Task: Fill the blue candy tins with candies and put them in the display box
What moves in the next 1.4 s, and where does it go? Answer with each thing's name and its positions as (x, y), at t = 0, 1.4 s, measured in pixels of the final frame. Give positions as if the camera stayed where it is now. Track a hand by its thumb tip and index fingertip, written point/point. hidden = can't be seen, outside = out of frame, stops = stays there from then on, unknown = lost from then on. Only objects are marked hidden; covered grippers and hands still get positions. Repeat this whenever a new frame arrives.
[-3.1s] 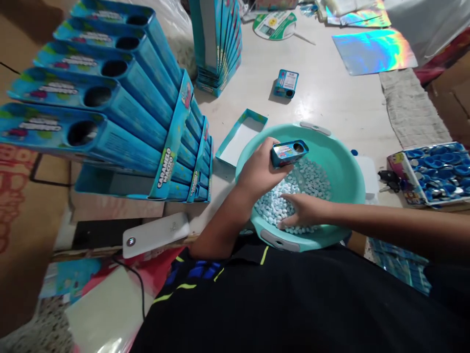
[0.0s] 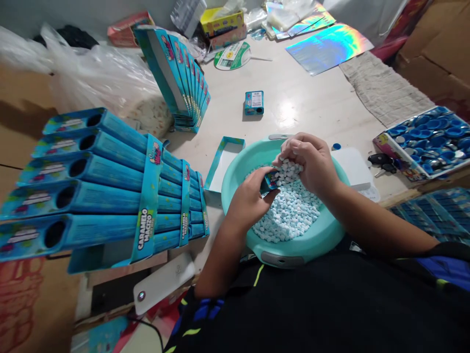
blue candy tin: (270, 182) (259, 173)
left hand: (278, 191)/(279, 171) (269, 178)/(264, 159)
right hand: (289, 141)/(289, 155) (273, 164)/(268, 165)

